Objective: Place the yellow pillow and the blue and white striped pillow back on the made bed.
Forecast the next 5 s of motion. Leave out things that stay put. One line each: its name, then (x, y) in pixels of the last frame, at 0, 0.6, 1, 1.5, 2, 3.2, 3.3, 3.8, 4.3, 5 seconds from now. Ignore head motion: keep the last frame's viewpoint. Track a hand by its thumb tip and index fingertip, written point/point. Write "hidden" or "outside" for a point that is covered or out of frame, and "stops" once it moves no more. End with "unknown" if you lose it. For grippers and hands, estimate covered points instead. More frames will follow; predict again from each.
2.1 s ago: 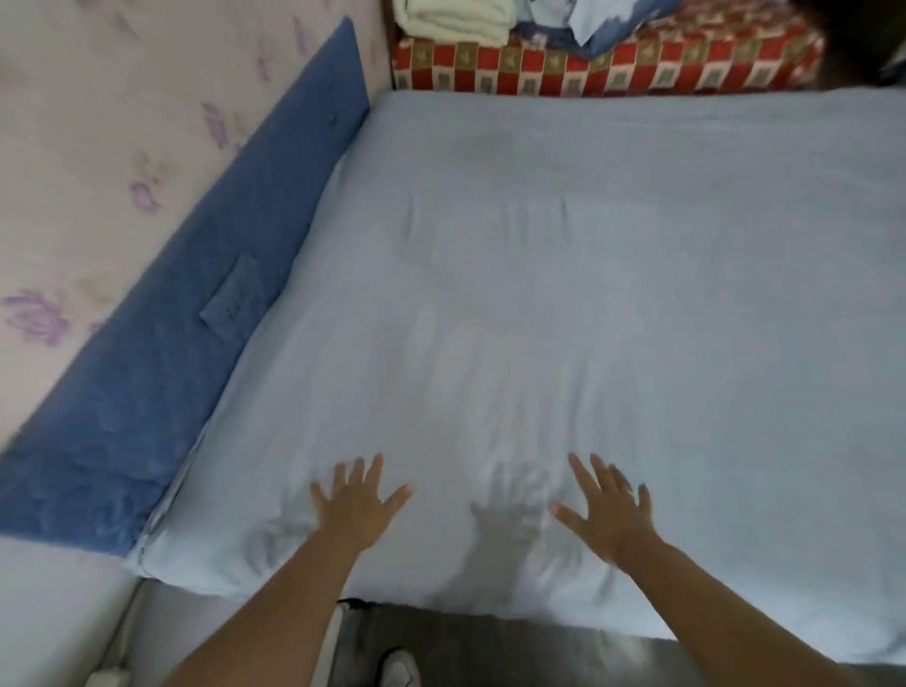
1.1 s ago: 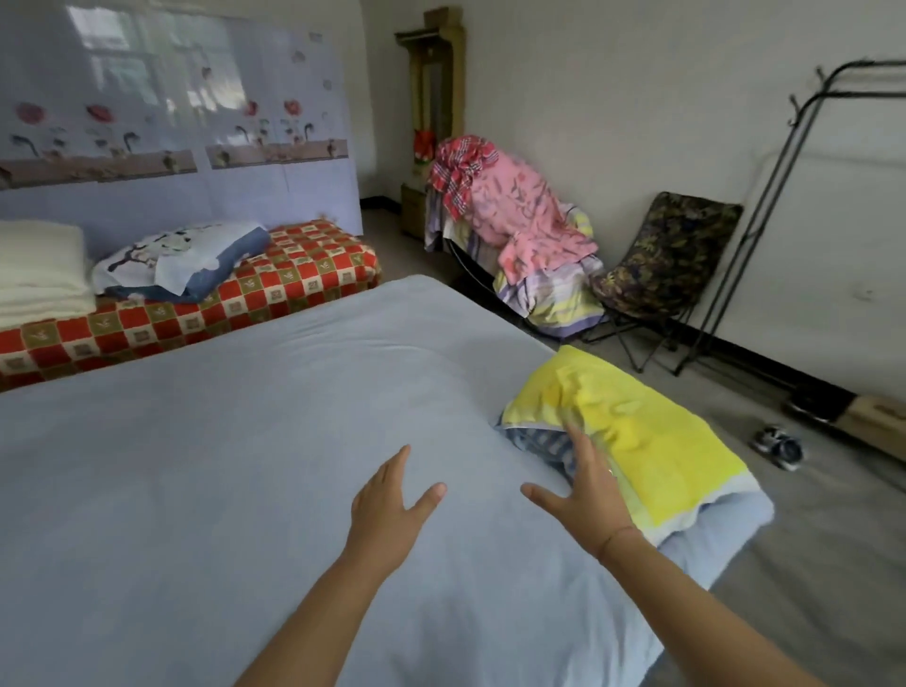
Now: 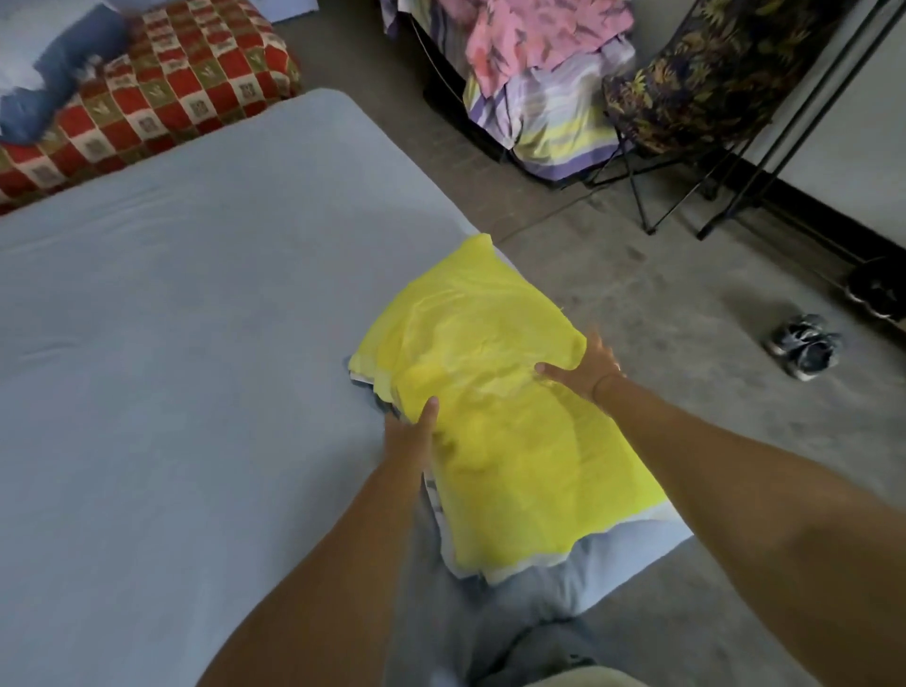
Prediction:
yellow pillow: (503, 411) (503, 409) (474, 446) (245, 616) outside outside outside outside outside outside
left hand: (435, 396)/(400, 404) (437, 397)/(416, 402) (354, 437)/(348, 430) outside outside outside outside outside outside outside
right hand: (532, 365)/(589, 329) (520, 352)/(548, 343) (466, 387)/(472, 368) (77, 646)/(149, 567) outside outside outside outside outside outside

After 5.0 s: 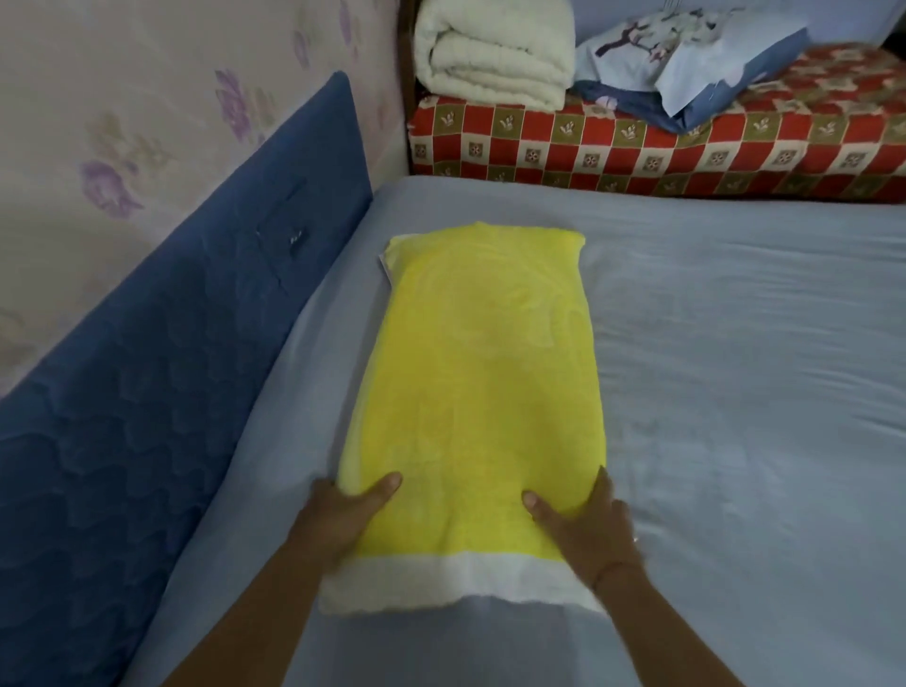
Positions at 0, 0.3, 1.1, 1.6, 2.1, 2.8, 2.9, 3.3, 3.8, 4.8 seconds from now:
yellow pillow: (478, 404) (484, 391) (486, 354) stops
left hand: (407, 468)/(355, 478) (410, 483)/(355, 484) outside outside unknown
right hand: (531, 487)/(597, 471) (526, 499)/(603, 477) outside outside unknown

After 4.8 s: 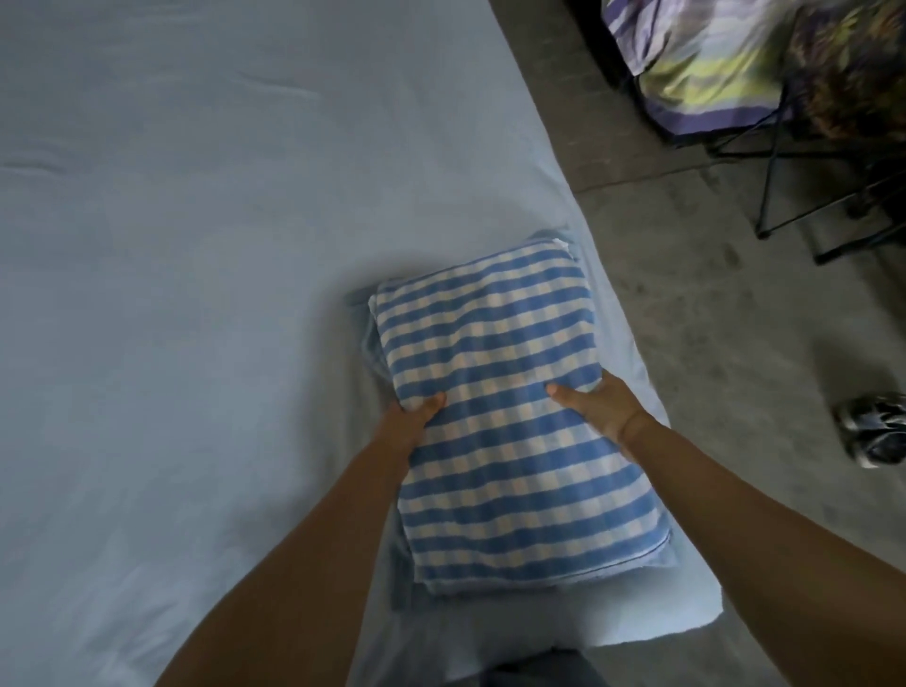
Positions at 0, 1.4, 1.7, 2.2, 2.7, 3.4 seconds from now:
blue and white striped pillow: (510, 418) outside outside outside outside outside
left hand: (447, 389)/(426, 395) outside outside outside outside outside
right hand: (545, 378)/(562, 364) outside outside outside outside outside

